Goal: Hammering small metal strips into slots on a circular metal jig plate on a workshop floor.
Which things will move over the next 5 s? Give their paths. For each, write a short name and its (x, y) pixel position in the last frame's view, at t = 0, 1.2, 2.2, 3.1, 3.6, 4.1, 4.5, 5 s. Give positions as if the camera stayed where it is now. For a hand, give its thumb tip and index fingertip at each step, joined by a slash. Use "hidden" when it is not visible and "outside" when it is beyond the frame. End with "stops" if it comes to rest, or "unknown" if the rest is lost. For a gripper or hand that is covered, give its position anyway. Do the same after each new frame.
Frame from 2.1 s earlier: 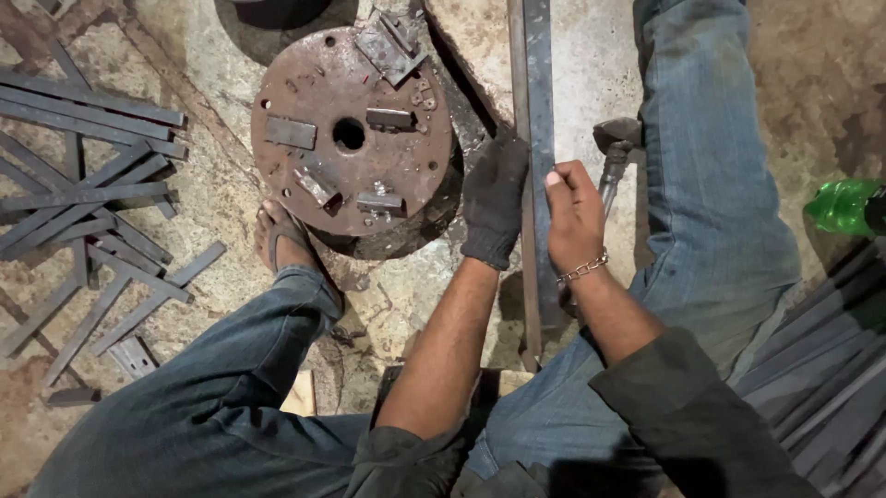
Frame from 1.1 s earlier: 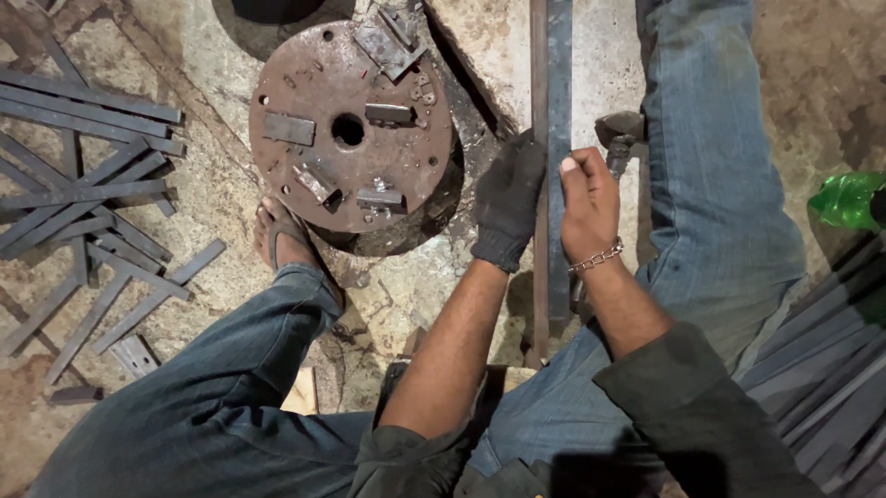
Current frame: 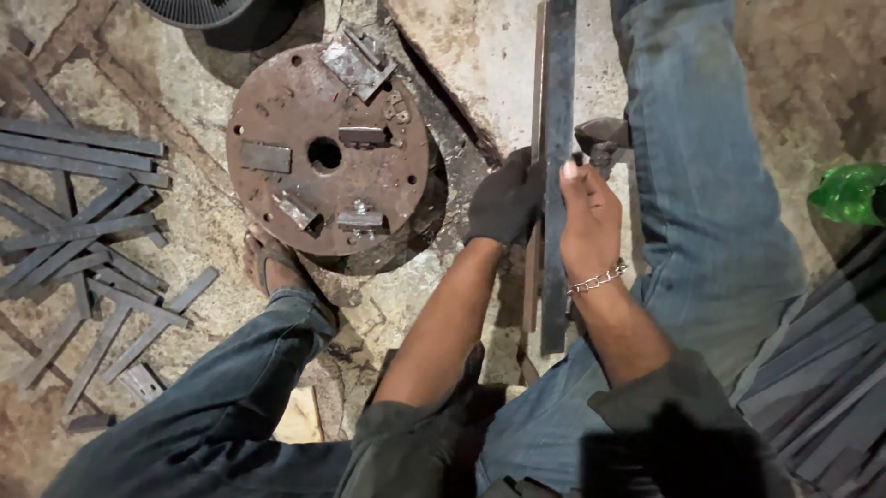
flat grey metal strip: (558, 163) (441, 175) (393, 154) (389, 160) (378, 133) (391, 145) (377, 192) (378, 186)
long rusty metal bar: (536, 166) (565, 144) stops
metal-handled hammer: (599, 163) (599, 163) (655, 171) (404, 218) (417, 211) (422, 181) (408, 196) (407, 181)
left hand: (543, 165)/(533, 153) (427, 235)/(430, 231) (387, 232)/(384, 230) (379, 253)/(385, 264) (378, 207)/(379, 203) (387, 229)/(391, 235) (377, 270)/(378, 282) (379, 263)/(381, 276)
right hand: (569, 168)/(559, 193) (439, 202)/(454, 193) (649, 186)/(668, 185) (429, 247)/(446, 225) (433, 234)/(451, 213) (432, 208)/(459, 197) (424, 227)/(449, 213) (423, 213)/(448, 200)

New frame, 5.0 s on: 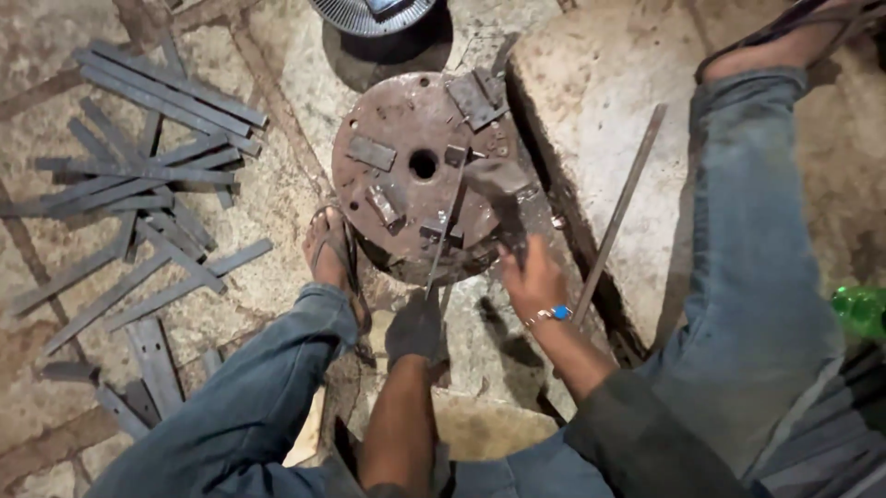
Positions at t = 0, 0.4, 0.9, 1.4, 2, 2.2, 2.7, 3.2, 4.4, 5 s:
flat grey metal strip: (450, 221) (445, 199) (460, 185) (450, 221) (442, 244) (437, 228) (453, 240) (457, 239) (656, 232) (644, 284)
long rusty metal bar: (613, 225) (613, 225) (613, 225) (613, 225) (613, 225) (613, 225) (613, 225) (613, 225) (596, 270) (566, 252)
metal-handled hammer: (509, 219) (504, 261) (498, 257) (518, 230) (495, 213) (515, 241) (501, 219) (503, 222) hidden hidden
left hand: (434, 288)/(425, 303) (436, 262)/(428, 268) (447, 251)/(440, 259) (437, 276)/(434, 287) (428, 301)/(422, 307) (423, 300)/(420, 293) (437, 294)/(431, 295) (439, 290)/(435, 293) (622, 317)/(619, 302) (606, 248)/(581, 242)
right hand: (504, 251)/(523, 246) (498, 286)/(522, 270) (498, 286)/(517, 277) (510, 262)/(530, 256) (494, 238)/(516, 231) (506, 256)/(526, 253) (501, 245)/(521, 243) (502, 248)/(521, 247) (652, 229)/(644, 228) (662, 252)/(667, 242)

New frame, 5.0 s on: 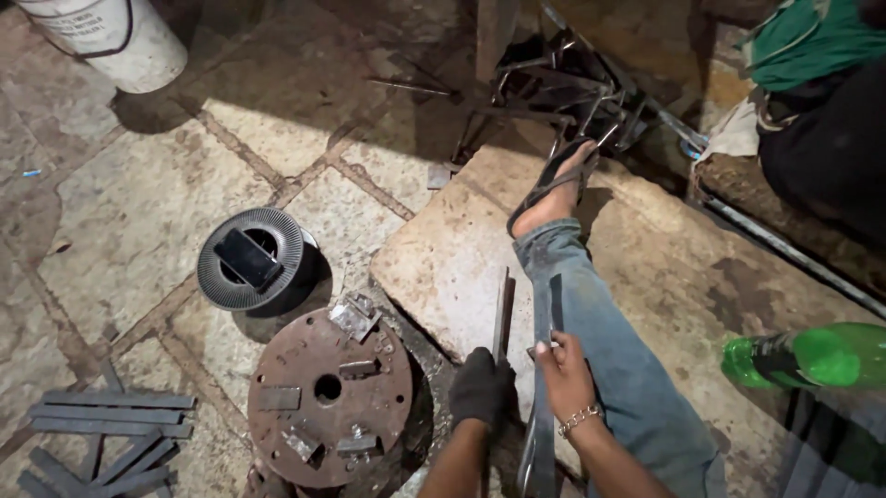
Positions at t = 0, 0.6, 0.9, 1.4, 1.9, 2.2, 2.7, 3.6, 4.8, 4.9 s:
flat grey metal strip: (548, 380) (528, 380) (513, 388) (503, 390) (505, 387) (501, 392) (506, 387) (519, 361) (495, 382) (495, 383)
long rusty metal bar: (496, 380) (482, 387) (494, 392) (493, 384) (494, 381) (488, 382) (499, 388) (480, 391) (486, 385) (485, 385)
left hand: (505, 362)/(488, 366) (465, 351)/(474, 349) (466, 346)/(480, 350) (468, 347)/(476, 346) (478, 351)/(474, 344) (470, 352)/(478, 350) (479, 359)/(480, 357) (458, 356)/(470, 353) (473, 359)/(471, 350) (466, 357)/(472, 348)
right hand: (543, 348)/(550, 339) (526, 365)/(523, 355) (514, 385)/(515, 366) (504, 388)/(503, 369) (505, 389)/(506, 371) (502, 394)/(501, 375) (508, 388)/(506, 369) (537, 364)/(521, 368) (496, 391)/(498, 367) (495, 390)/(497, 365)

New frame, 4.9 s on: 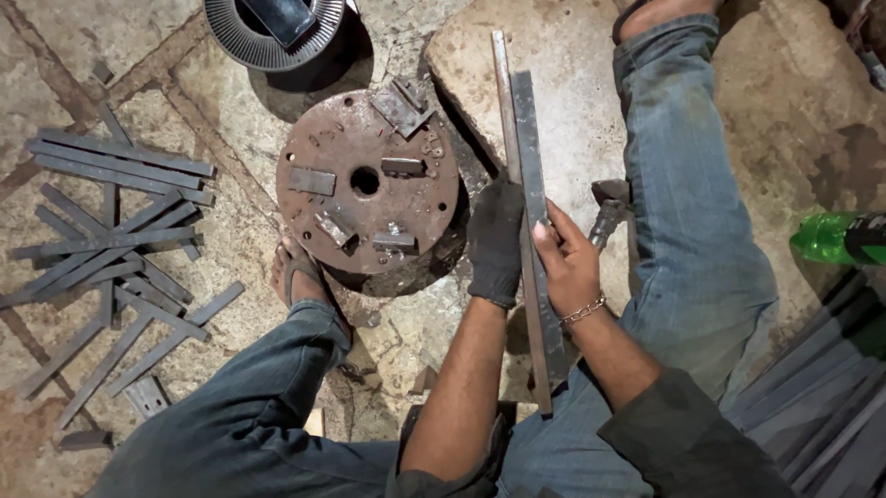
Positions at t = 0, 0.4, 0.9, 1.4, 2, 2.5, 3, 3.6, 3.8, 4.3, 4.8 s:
flat grey metal strip: (536, 221) (536, 218) (537, 216) (537, 219) (535, 217) (536, 220) (578, 213) (583, 214) (568, 202) (436, 225) (406, 225)
long rusty metal bar: (521, 221) (522, 219) (521, 218) (522, 221) (520, 219) (521, 223) (513, 227) (549, 202) (542, 193) stops
left hand: (512, 187)/(517, 177) (513, 182)/(515, 179) (513, 188)/(522, 186) (504, 189)/(517, 195) (503, 194)/(516, 198) (506, 194)/(517, 195) (517, 180)/(497, 173) (565, 189)/(541, 176) (540, 213)/(530, 229) (443, 274)/(459, 291) (402, 302)/(398, 304)
right hand: (537, 230)/(541, 202) (539, 228)/(545, 199) (539, 228)/(542, 198) (538, 230)/(543, 201) (539, 230)/(541, 201) (538, 231)/(542, 202) (576, 231)/(582, 202) (581, 233)/(594, 210) (565, 225)/(581, 201) (442, 240)/(445, 208) (519, 246)/(532, 233)

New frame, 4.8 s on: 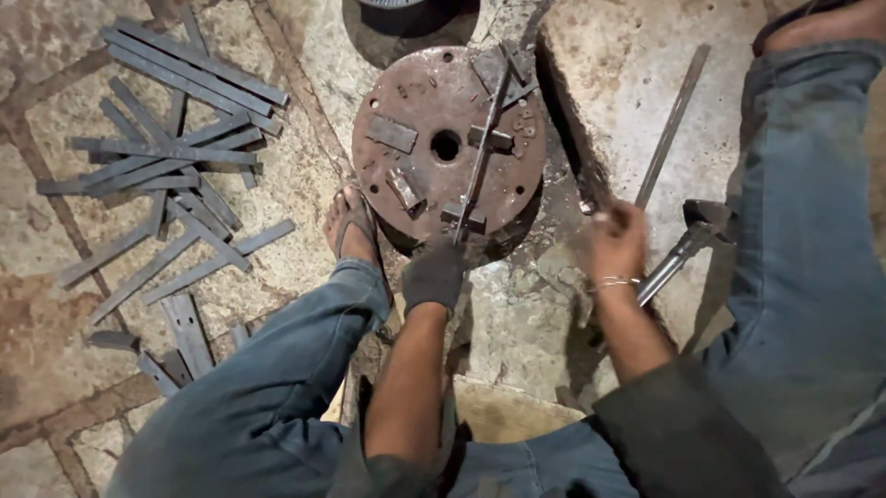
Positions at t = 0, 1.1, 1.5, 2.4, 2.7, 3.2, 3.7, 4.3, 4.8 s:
flat grey metal strip: (479, 169) (481, 156) (484, 143) (483, 135) (485, 139) (495, 140) (494, 135) (489, 142) (484, 123)
metal-handled hammer: (674, 261) (530, 216) (505, 184) (515, 175) (540, 151) (509, 194) (525, 181) (504, 184) (686, 179)
left hand: (459, 249)/(453, 250) (455, 233)/(450, 238) (457, 239)/(454, 244) (459, 216)/(457, 219) (457, 234)/(455, 236) (459, 239)/(456, 245) (463, 235)/(458, 243) (458, 234)/(454, 245) (486, 216)/(480, 230)
right hand: (598, 216)/(614, 205) (533, 240)/(552, 236) (520, 216)/(541, 211) (520, 203)/(541, 187) (539, 200)/(558, 191) (518, 223)/(536, 207) (530, 208)/(552, 200) (519, 220)/(542, 211) (645, 199)/(670, 206)

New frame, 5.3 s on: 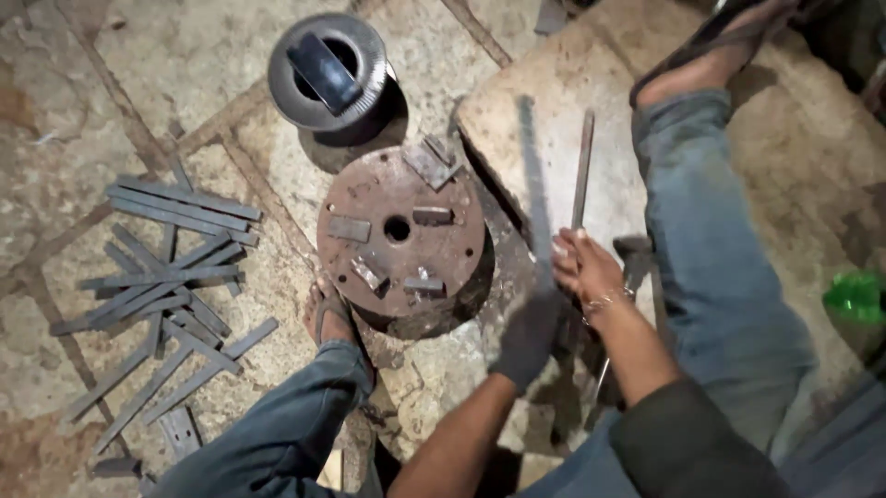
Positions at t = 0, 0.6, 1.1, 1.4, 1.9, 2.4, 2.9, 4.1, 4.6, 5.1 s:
flat grey metal strip: (539, 221) (656, 256) (596, 272) (574, 271) (563, 273) stops
long rusty metal bar: (576, 232) (568, 257) (556, 272) (540, 292) (550, 275) stops
left hand: (554, 300)/(561, 311) (567, 276)/(541, 281) (564, 264)/(548, 270) (540, 266)/(544, 247) (548, 255)/(549, 243) (545, 266)/(550, 253) (544, 263)/(548, 250) (548, 262)/(550, 247) (547, 266)/(549, 251) (546, 268)/(545, 253)
right hand: (580, 236)/(569, 235) (651, 283)/(641, 284) (601, 270)/(596, 267) (576, 277)/(574, 275) (566, 287)/(568, 289) (562, 290)/(567, 292) (558, 289)/(560, 287) (562, 287)/(559, 276) (562, 288)/(563, 277) (564, 289)/(568, 276)

